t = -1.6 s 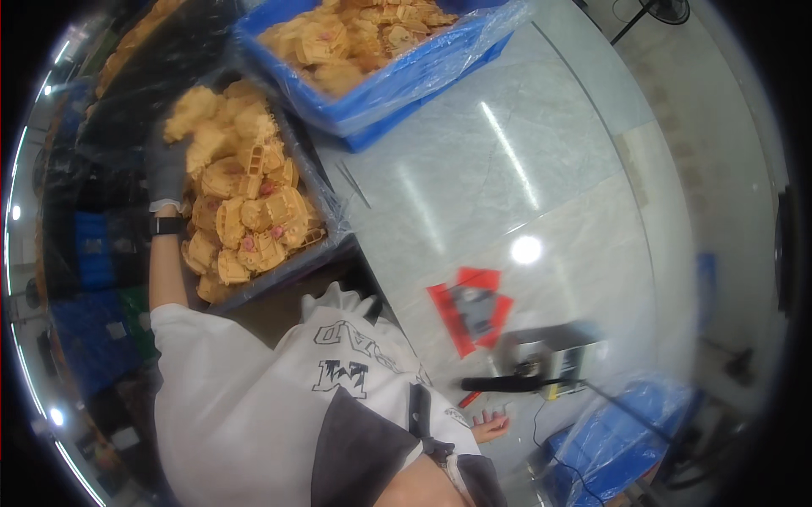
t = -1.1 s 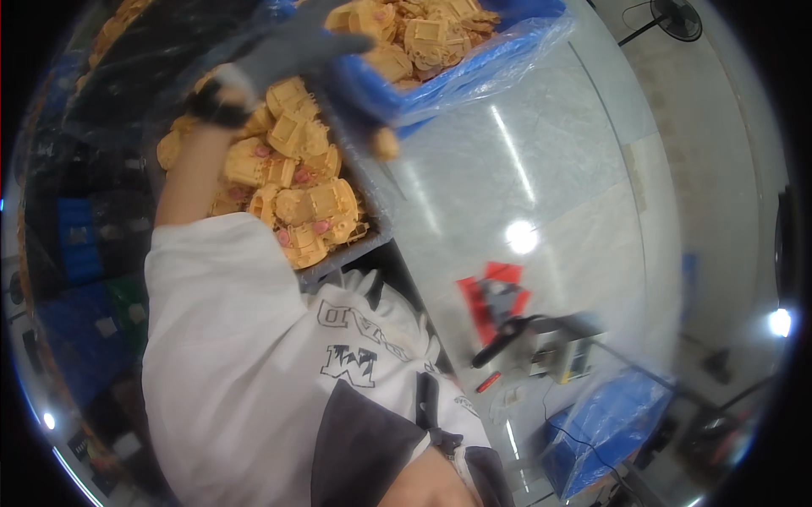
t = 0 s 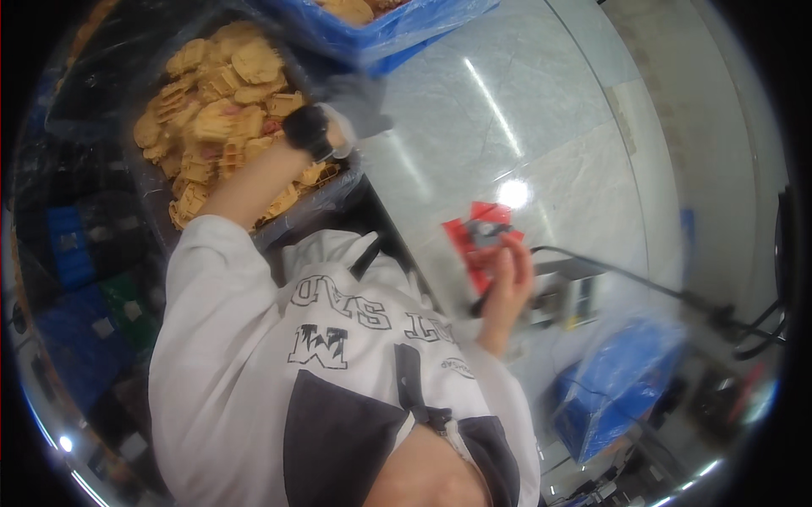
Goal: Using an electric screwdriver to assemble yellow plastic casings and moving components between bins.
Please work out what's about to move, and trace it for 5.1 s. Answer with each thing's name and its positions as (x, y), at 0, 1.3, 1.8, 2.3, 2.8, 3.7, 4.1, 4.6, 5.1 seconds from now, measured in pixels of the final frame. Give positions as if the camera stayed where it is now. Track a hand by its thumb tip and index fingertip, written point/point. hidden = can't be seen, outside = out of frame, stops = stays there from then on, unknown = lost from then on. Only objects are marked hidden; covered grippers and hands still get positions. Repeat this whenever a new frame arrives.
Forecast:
yellow plastic casing: hidden (243, 167) (244, 148) (276, 174) (238, 154) hidden hidden hidden hidden
bunch of yellow casings with pink gears: hidden (308, 161) (308, 161) (308, 161) (308, 161) (281, 119) (257, 65) (268, 73) hidden
left hand: (390, 119)/(382, 76) (265, 191)/(227, 156) (247, 166)/(242, 144) (269, 188)/(267, 159) (226, 163)/(225, 135) (277, 133)/(265, 110) (243, 60)/(236, 49) (267, 71)/(253, 62) outside
right hand: (502, 252)/(499, 237) outside/(181, 360) outside/(264, 365) (611, 73)/(367, 399) (729, 282)/(530, 401) (682, 301)/(441, 445) (637, 364)/outside (668, 217)/(646, 404) (710, 215)/(653, 424)

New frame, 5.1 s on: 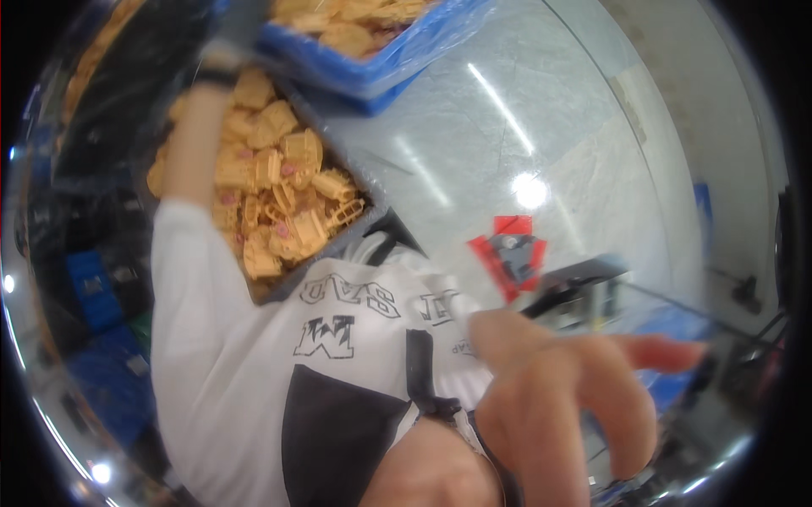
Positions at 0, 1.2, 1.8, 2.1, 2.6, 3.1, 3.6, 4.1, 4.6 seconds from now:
bunch of yellow casings with pink gears: hidden (248, 135) outside hidden hidden hidden hidden hidden hidden
bunch of yellow plastic casings: hidden hidden hidden (222, 99) (231, 100) (243, 86) (264, 42) hidden hidden
left hand: (288, 11)/outside (234, 149)/(227, 119) (260, 20)/(243, 1) (230, 53)/(226, 17) (234, 120)/(218, 91) (241, 87)/(244, 74) (245, 29)/(244, 5) (309, 163)/(283, 120) (317, 162)/(295, 133)
right hand: (708, 311)/(636, 463) (644, 273)/(536, 483) (663, 461)/outside (668, 425)/outside (569, 454)/outside (651, 477)/outside (615, 463)/outside (614, 395)/(517, 463) (618, 411)/(518, 468)

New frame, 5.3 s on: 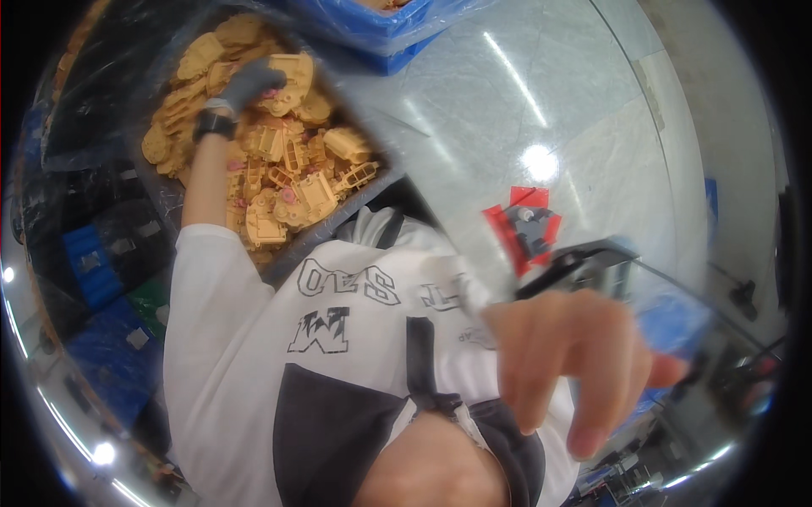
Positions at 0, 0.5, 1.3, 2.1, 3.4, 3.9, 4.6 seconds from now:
stack of yellow casings with pink gears: (289, 81) (309, 84) (325, 99) (326, 97) (270, 152) (278, 102) hidden
left hand: (281, 79)/(282, 75) (299, 98)/(291, 66) (330, 119)/(319, 87) (302, 105)/(299, 92) (275, 145)/(258, 126) (289, 138)/(276, 107) (257, 171)/(227, 146)
right hand: (685, 347)/(595, 437) (682, 332)/(586, 425) (684, 325)/(591, 416) (680, 337)/(613, 393) (640, 249)/(595, 284) (643, 272)/(597, 297) (642, 245)/(610, 264)

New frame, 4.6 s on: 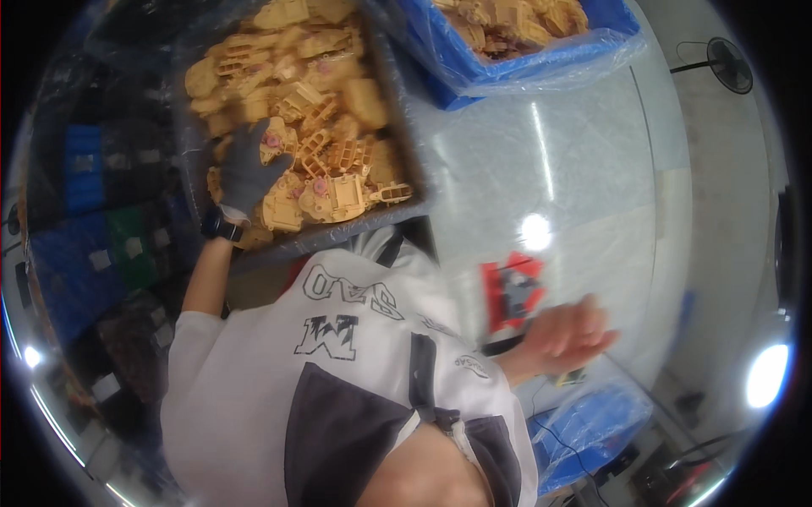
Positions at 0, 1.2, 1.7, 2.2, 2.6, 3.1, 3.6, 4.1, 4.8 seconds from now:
bunch of yellow casings with pink gears: (278, 141) (320, 212) (310, 211) (350, 217) (328, 175) hidden hidden hidden hidden
left hand: (289, 153)/(270, 116) (320, 233)/(312, 186) (311, 223)/(290, 194) (342, 229)/(328, 206) (327, 181)/(326, 147) outside (322, 200)/(299, 163) (281, 179)/(247, 145) (347, 126)/(344, 93)
right hand: (620, 339)/(589, 349) (617, 324)/(585, 335) (613, 292)/(583, 303) (601, 284)/(569, 297) (610, 322)/(584, 328) outside unknown

